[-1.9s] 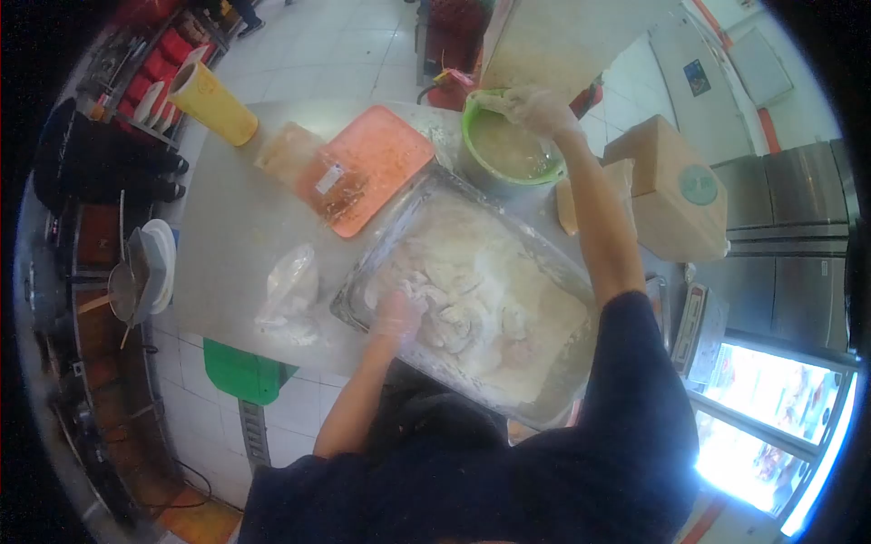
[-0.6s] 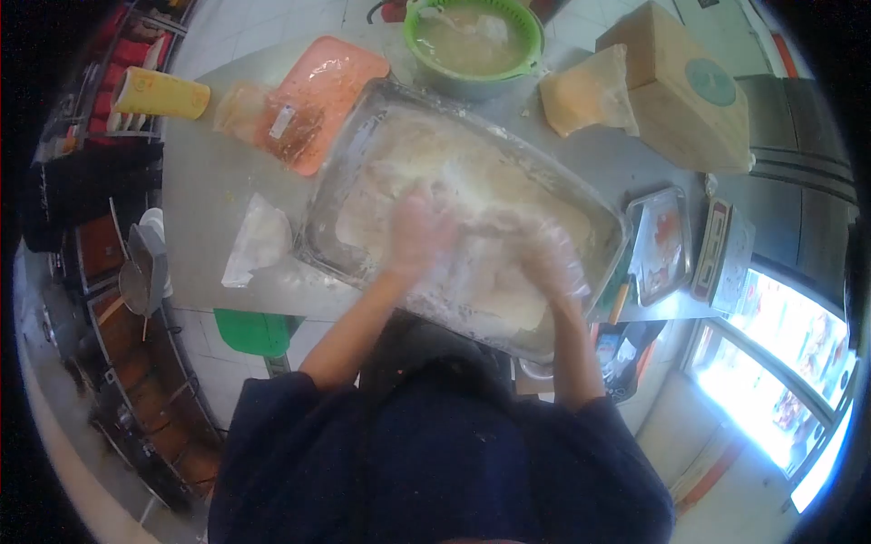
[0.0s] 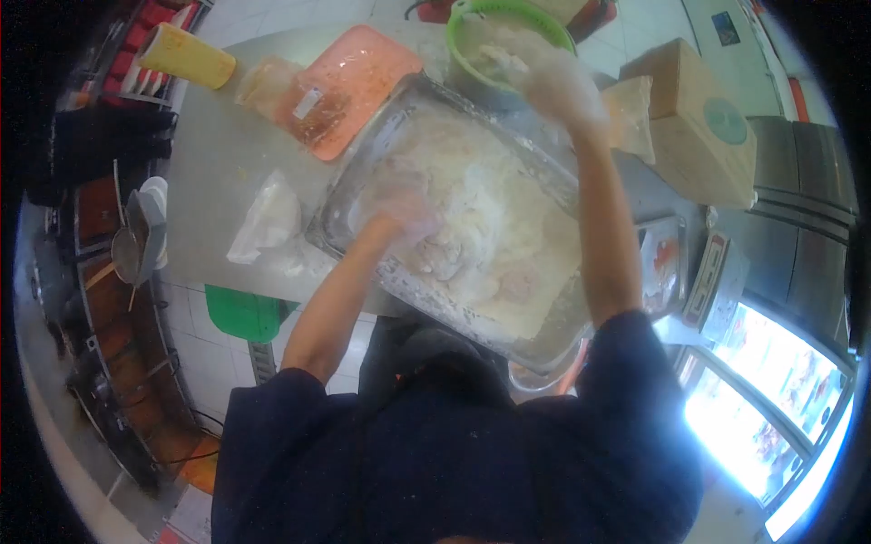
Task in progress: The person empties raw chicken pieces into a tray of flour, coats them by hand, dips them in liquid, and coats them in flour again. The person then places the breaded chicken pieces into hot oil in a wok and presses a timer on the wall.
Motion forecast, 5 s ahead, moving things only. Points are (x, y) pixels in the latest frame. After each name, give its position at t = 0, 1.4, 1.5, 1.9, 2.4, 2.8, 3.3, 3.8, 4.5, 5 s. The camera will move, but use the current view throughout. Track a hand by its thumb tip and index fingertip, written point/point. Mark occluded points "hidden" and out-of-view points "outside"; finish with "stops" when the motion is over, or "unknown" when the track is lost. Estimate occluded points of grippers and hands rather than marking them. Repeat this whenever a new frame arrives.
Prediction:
green plastic colander: (509, 44) (509, 44) (509, 44) (509, 44) (509, 44) (509, 44) (509, 44) (509, 44) (513, 46) (521, 28)
batch of chicken pieces: hidden hidden hidden hidden hidden hidden hidden (518, 58) (522, 56) (528, 40)
left hand: (436, 217)/(418, 177) (450, 91)/(442, 88) (433, 43)/(437, 48) (428, 147)/(425, 144) (407, 215)/(398, 190) (426, 158)/(419, 144) (503, 7)/(509, 3) (515, 34)/(522, 34) (464, 21)/(451, 14) (457, 0)/(455, 1)
right hand: (518, 62)/(505, 40) (551, 76)/(551, 64) (535, 24)/(539, 17) (508, 27)/(518, 17) (413, 243)/(435, 221) (444, 212)/(448, 206) (535, 22)/(549, 21) (542, 60)/(537, 58) (548, 58)/(564, 74) (579, 59)/(591, 73)

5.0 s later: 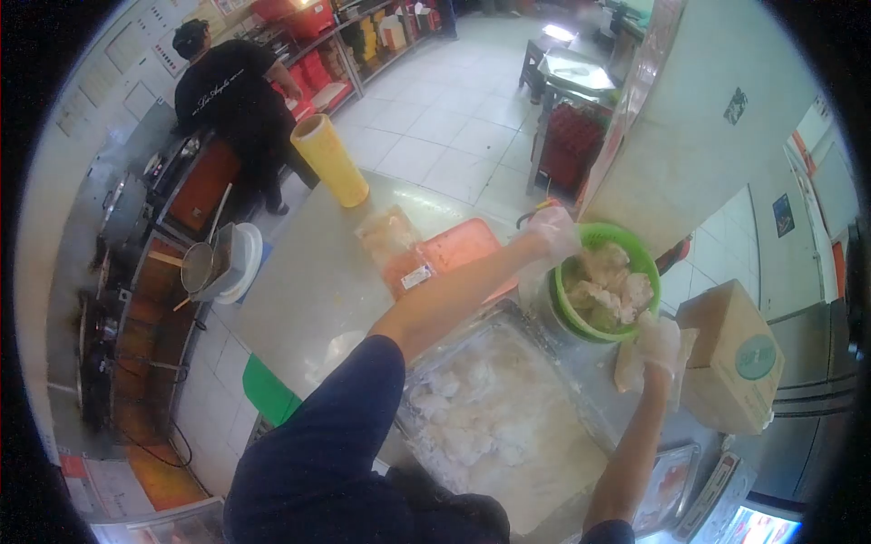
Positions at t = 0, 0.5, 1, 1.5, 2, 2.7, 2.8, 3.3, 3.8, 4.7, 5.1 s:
green plastic colander: (606, 282) (611, 275) (610, 273) (616, 417) (645, 365) (594, 292) stops
batch of chicken pieces: (608, 284) (612, 277) (610, 270) (615, 425) (551, 495) stops
left hand: (564, 244)/(563, 241) (565, 242)/(565, 238) (574, 236)/(571, 231) (538, 449)/(539, 432) (543, 423)/(529, 397) (438, 403)/(439, 396) (452, 394)/(450, 386) (464, 391)/(463, 375) (447, 418)/(439, 404) (463, 401)/(467, 387) (455, 412)/(450, 409)
right hand: (642, 316)/(649, 327) (654, 301)/(652, 308) (656, 297)/(650, 306) (653, 468)/(657, 464) (694, 416)/(697, 403) (477, 375)/(485, 362) (493, 395)/(498, 379) (581, 289)/(570, 282) (514, 433)/(507, 426) (589, 262)/(594, 263) (483, 421)/(491, 409)

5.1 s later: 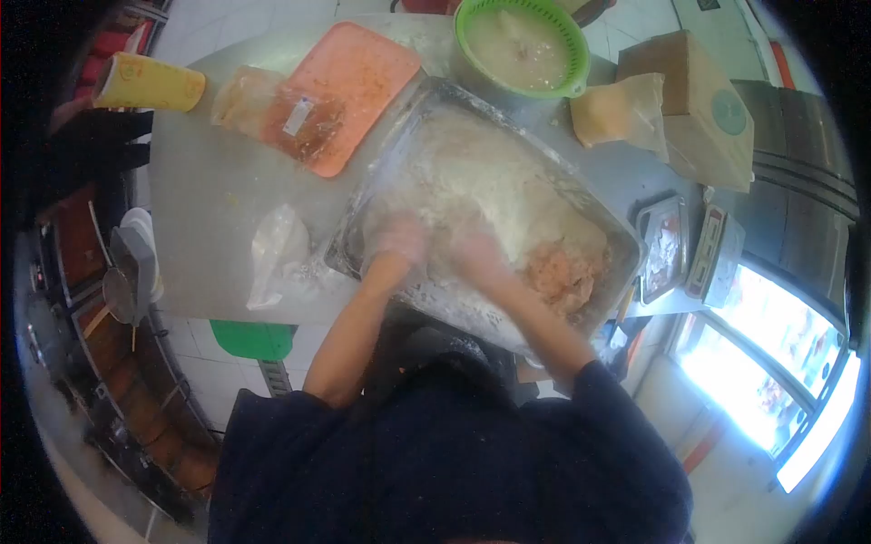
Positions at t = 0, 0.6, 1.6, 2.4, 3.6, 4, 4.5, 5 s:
left hand: (421, 235)/(414, 233) (485, 232)/(468, 216) (428, 237)/(420, 229) (452, 265)/(442, 259) (473, 281)/(474, 256) (506, 61)/(502, 49) outside (457, 8)/(453, 2)
right hand: (457, 230)/(457, 212) (486, 242)/(475, 221) (507, 239)/(505, 224) (547, 244)/(535, 237) (583, 95)/(593, 84) (586, 50)/(583, 34) (565, 84)/(575, 90) (576, 66)/(591, 83)

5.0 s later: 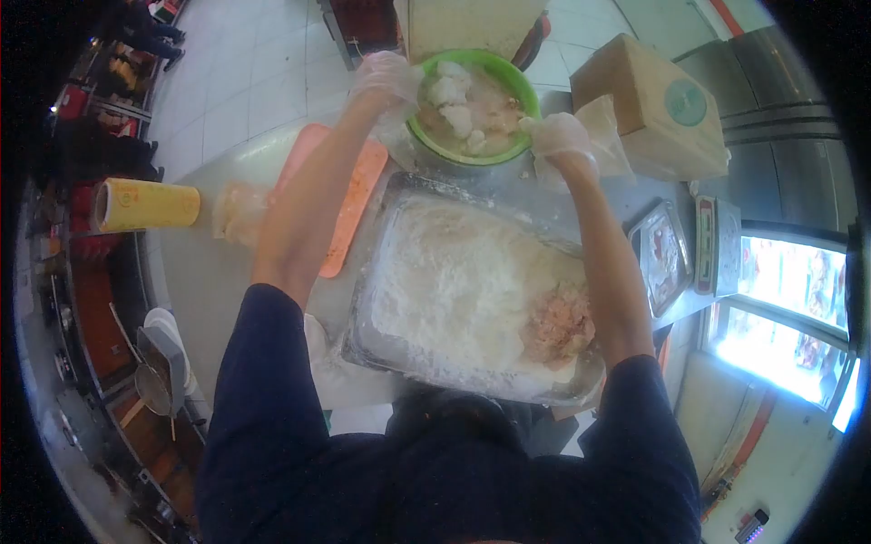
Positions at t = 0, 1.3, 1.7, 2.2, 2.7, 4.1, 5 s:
green plastic colander: (471, 107) (480, 92) (549, 168) (585, 299) (485, 156) (464, 110) (480, 81)
batch of chicken pieces: (468, 107) (466, 92) (489, 112) (534, 336) (542, 328) stops
left hand: (402, 95)/(398, 88) (399, 64)/(396, 69) (444, 175)/(444, 157) (528, 353)/(529, 353) (517, 351)/(507, 336) (453, 304)/(439, 276) (472, 308)/(475, 266)
right hand: (523, 122)/(543, 132) (550, 105)/(541, 103) (638, 183)/(625, 168) (643, 296)/(637, 287) (552, 140)/(556, 139) (477, 95)/(475, 89) (538, 117)/(541, 116)

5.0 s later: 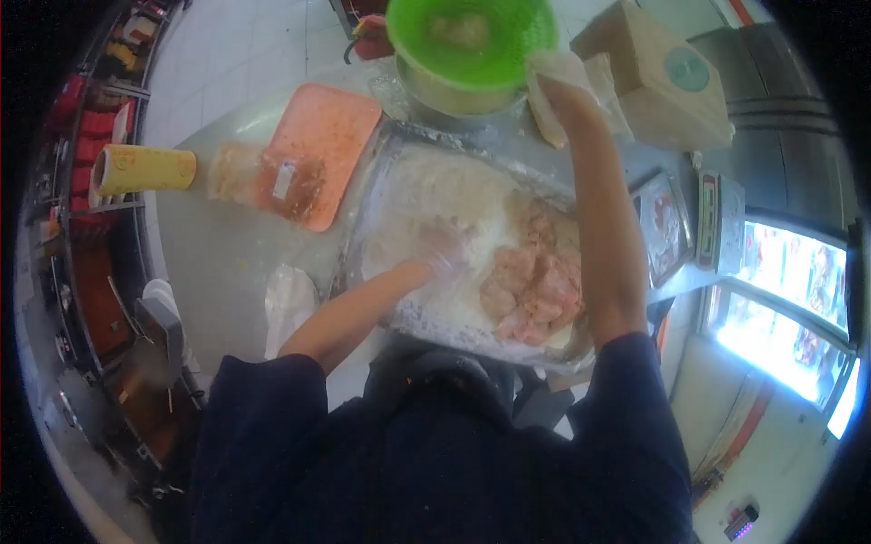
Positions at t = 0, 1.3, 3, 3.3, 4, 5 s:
green plastic colander: (472, 34) (480, 90) stops
clear plastic flour bag: (290, 306) (290, 306) (618, 273) (627, 279) (638, 277) (256, 335)
left hand: (464, 262)/(468, 219) (395, 228)/(444, 176) (543, 276)/(544, 268) (559, 284)/(556, 273) (636, 275)/(626, 259) (266, 326)/(256, 305)
right hand: (530, 67)/(534, 68) (480, 297)/(482, 283) (668, 351)/(700, 319) (672, 352)/(695, 326) (682, 286)/(662, 274) (402, 297)/(408, 258)

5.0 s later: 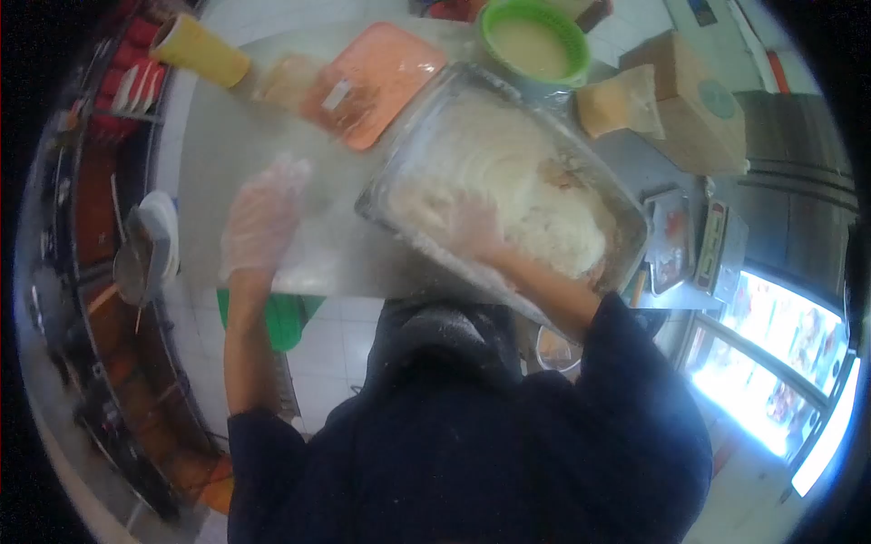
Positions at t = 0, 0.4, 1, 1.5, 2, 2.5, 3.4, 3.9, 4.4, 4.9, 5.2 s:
clear plastic flour bag: (265, 224) (345, 207) (337, 193) stops
batch of chicken pieces: (558, 280) (558, 280) (547, 229) (551, 225) (538, 248) (541, 217) (530, 213) (531, 199) (516, 228) (531, 213) (532, 207)
left hand: (296, 191)/(291, 171) (459, 183)/(441, 163) (547, 188)/(528, 198) (530, 157)/(530, 173) (540, 211)/(546, 225) (514, 149)/(486, 156) (517, 205)/(508, 199) (510, 146)/(517, 158) (492, 213)/(486, 223) (498, 179)/(499, 174) (526, 149)/(521, 164)
right hand: (430, 220)/(445, 186) (593, 204)/(604, 205) (586, 211)/(571, 205) (569, 176)/(555, 170) (578, 231)/(561, 226) (596, 220)/(599, 204) (556, 223)/(544, 218) (561, 163)/(545, 161) (573, 236)/(572, 224) (590, 215)/(577, 205) (550, 166)/(538, 169)

